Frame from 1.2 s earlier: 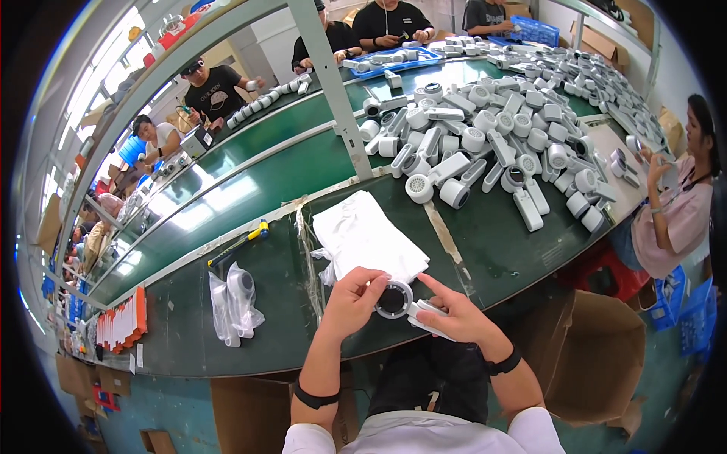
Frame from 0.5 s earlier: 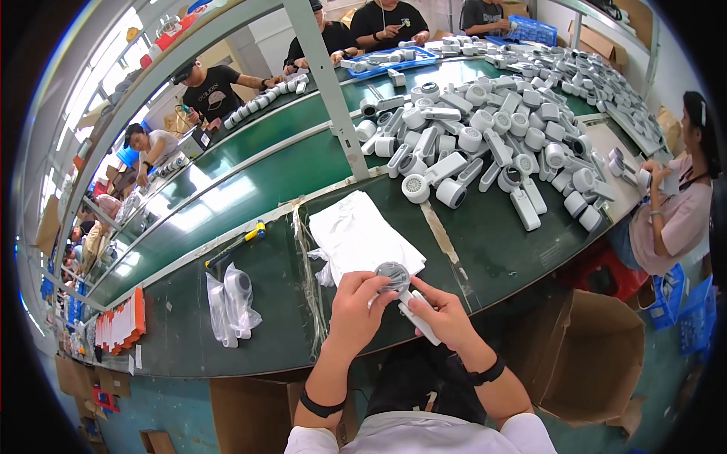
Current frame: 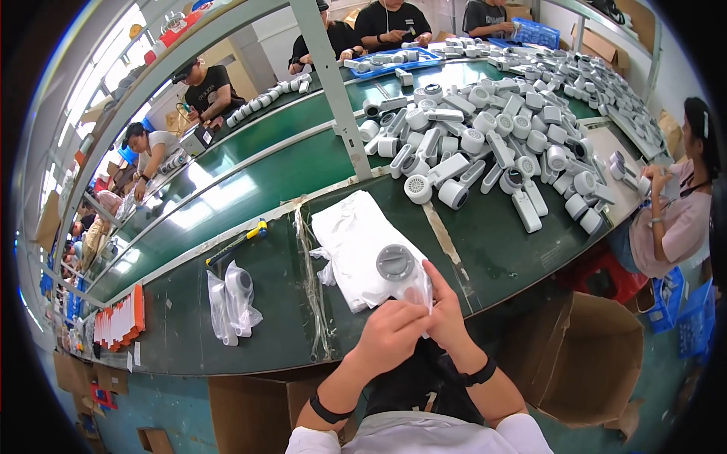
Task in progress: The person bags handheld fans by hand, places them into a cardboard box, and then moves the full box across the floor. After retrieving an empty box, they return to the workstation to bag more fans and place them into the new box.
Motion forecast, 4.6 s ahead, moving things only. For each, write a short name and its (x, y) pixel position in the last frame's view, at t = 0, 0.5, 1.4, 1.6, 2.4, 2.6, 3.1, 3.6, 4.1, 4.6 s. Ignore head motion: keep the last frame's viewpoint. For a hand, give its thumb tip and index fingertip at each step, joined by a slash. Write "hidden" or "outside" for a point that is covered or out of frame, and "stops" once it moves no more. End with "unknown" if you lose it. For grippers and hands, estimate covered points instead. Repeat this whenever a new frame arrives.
white handheld fan in clear bag: (406, 280) (387, 288) (198, 324) (205, 320) (201, 337) (201, 337) (201, 337) (203, 336) (212, 434) (288, 425)
pair of bagged white fans: (232, 302) (232, 302) (232, 302) (232, 302) (232, 302) (232, 302) (232, 302) (236, 303) (223, 418) (302, 415)
left hand: (420, 325)/(430, 319) (386, 300)/(392, 287) (211, 330)/(212, 340) (219, 318)/(206, 321) (247, 341)/(234, 341) (252, 339)/(241, 338) (253, 331)/(242, 330) (252, 328)/(243, 327) (241, 431)/(237, 438) (312, 419)/(304, 420)
right hand: (410, 292)/(422, 258) (399, 303)/(398, 284) (413, 332)/(410, 323) (420, 324)/(418, 315) (425, 307)/(423, 303) (433, 300)/(434, 295) (430, 294)/(432, 288) (431, 297)/(434, 291) (431, 301)/(433, 296) (445, 296)/(448, 293)

